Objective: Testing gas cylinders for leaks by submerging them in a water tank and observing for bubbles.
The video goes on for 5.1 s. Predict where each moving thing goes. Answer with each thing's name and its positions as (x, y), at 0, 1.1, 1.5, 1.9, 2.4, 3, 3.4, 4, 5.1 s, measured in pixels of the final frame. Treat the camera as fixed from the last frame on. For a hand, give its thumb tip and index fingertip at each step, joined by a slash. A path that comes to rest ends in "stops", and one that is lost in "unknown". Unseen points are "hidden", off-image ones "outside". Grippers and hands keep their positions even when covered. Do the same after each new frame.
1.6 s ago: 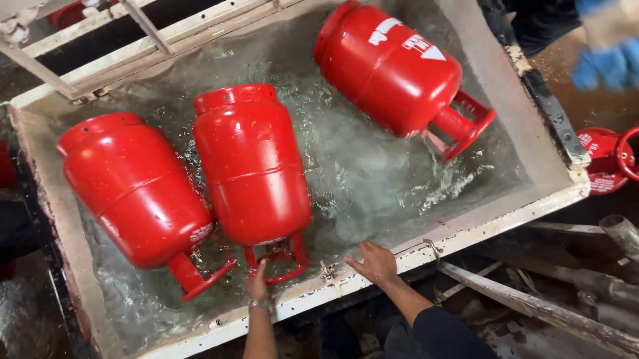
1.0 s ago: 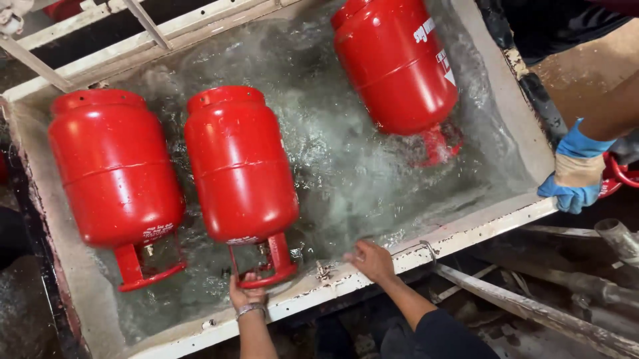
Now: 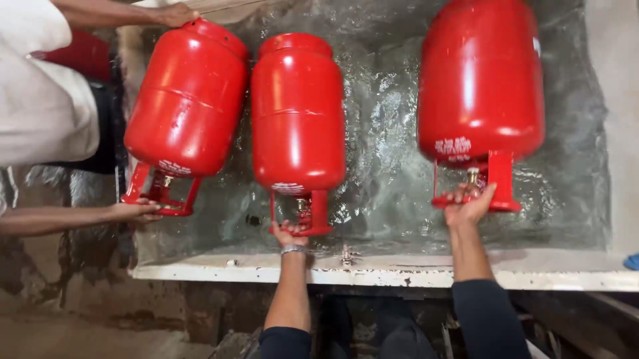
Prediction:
red gas cylinder: (298, 125) (305, 105) (283, 113) (266, 115) (257, 110) (241, 121) (234, 118) (247, 107) (262, 85)
red gas cylinder: (481, 88) (413, 95) (400, 95) (376, 98) (368, 89) (354, 95) (362, 71) stops
white metal grate with handle: outside outside outside outside outside outside outside (317, 111) (372, 94)
left hand: (270, 223)/(286, 224) (293, 201)/(305, 198) (273, 209)/(291, 209) (263, 207)/(282, 207) (258, 201)/(276, 201) (247, 196)/(266, 197) (241, 183)/(259, 187) (270, 194)/(267, 196) (393, 245)/(391, 240)
right hand: (499, 186)/(471, 191) (421, 187)/(396, 192) (419, 182)/(395, 188) (409, 183)/(388, 192) (399, 181)/(377, 192) (391, 180)/(368, 190) (377, 188)/(361, 196) (362, 293)/(384, 262) (358, 276)/(379, 259)

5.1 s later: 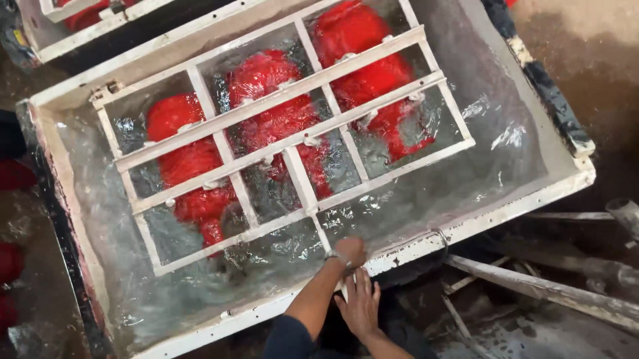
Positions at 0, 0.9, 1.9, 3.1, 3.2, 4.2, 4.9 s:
red gas cylinder: (367, 70) (367, 70) (366, 71) (373, 88) (370, 88) (365, 88) (362, 105)
left hand: (359, 256)/(357, 253) (319, 260)/(311, 267) (324, 267)/(315, 273) (322, 268)/(315, 275) stops
right hand: (338, 298)/(349, 273) (419, 189)/(428, 179) (398, 162)/(406, 142) (405, 179)/(407, 170) (403, 182)/(405, 172) (372, 195)/(376, 179) (318, 249)/(323, 245)

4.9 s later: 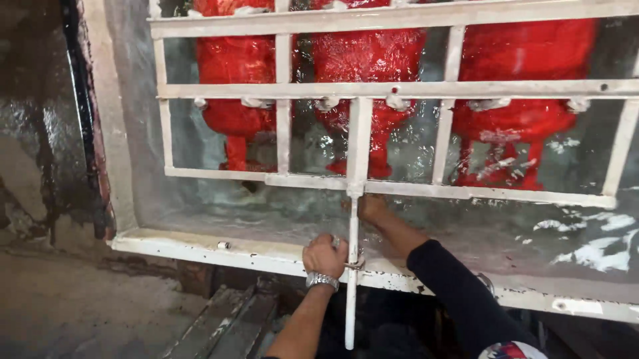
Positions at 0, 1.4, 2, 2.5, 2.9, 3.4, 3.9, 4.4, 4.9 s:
metal rod with hooked end: (486, 285) (486, 285) (486, 285) (486, 285) (486, 285) (486, 285) (486, 285) (486, 285) (493, 304)
left hand: (343, 240)/(332, 240) (346, 244)/(335, 246) (349, 245)/(339, 244) (233, 227)/(208, 237) (194, 224)/(201, 240) (188, 226)/(204, 240) (185, 228)/(200, 246) (188, 230)/(210, 245) (200, 223)/(208, 241)
right hand: (347, 207)/(353, 203) (341, 217)/(354, 205) (369, 247)/(381, 249) (371, 237)/(387, 244) (367, 237)/(383, 247) (366, 241)/(381, 251) (368, 238)/(383, 248) (379, 240)/(393, 249) (492, 313)/(490, 312)

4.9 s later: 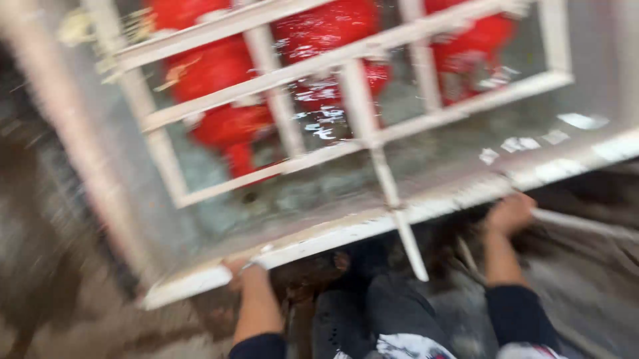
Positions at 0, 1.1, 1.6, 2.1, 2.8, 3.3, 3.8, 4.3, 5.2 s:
metal rod with hooked end: (511, 186) hidden (360, 99) (300, 130) (325, 126) (177, 206) (301, 139) (351, 125) (331, 117)
left hand: (228, 251)/(241, 267) (237, 248)/(263, 252) (240, 249)/(266, 254) (238, 251)/(262, 258) (241, 249)/(267, 254) stops

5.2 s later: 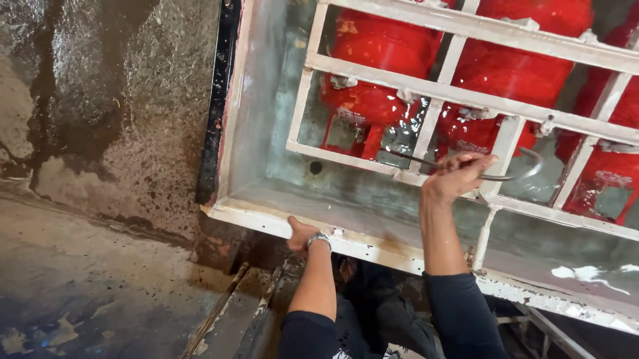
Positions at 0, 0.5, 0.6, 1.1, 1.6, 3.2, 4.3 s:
red gas cylinder: (511, 78) (511, 78) (511, 78) (511, 78) (511, 78) (511, 78) (515, 99)
metal rod with hooked end: (469, 173) (289, 142) (276, 144) (504, 178) (447, 176) (576, 307) (591, 200)
left hand: (290, 215)/(307, 234) (290, 220)/(305, 236) (301, 228)/(298, 235) (289, 215)/(305, 234) (290, 216)/(305, 235) (285, 210)/(295, 223) (367, 237)/(373, 254)
right hand: (497, 163)/(468, 163) (270, 127)/(287, 139) (251, 131)/(274, 142) (566, 173)/(525, 173) (477, 165)/(448, 168) outside (630, 191)/(590, 192)

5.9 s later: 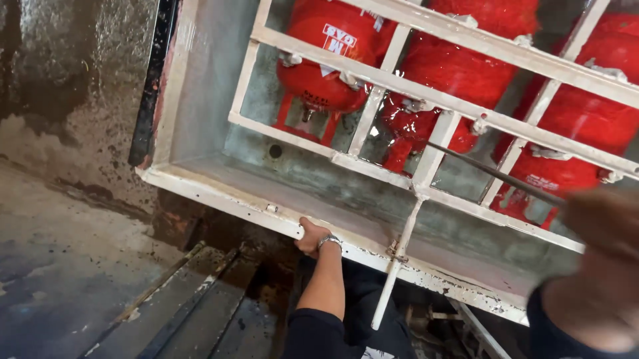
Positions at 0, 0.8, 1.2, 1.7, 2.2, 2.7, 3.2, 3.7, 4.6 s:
red gas cylinder: (459, 70) (458, 65) (462, 61) (464, 77) (470, 76) (488, 84) (496, 111) (462, 110) (476, 88)
metal rod with hooked end: (514, 182) (416, 195) (332, 177) (309, 158) (390, 192) (400, 227) (476, 291) (499, 305) (488, 203)
left hand: (302, 218)/(302, 240) (299, 218)/(299, 240) (298, 216)/(299, 237) (296, 223)/(297, 229) (299, 216)/(306, 236) (298, 216)/(311, 234) (295, 218)/(307, 234) (292, 213)/(314, 228) (298, 217)/(309, 235)
right hand: outside/(624, 251) (408, 180)/(405, 183) (316, 168)/(329, 178) (277, 148)/(290, 157) (386, 177)/(392, 189) (386, 205)/(395, 220) (505, 330)/(476, 297) outside (510, 192)/(490, 201)

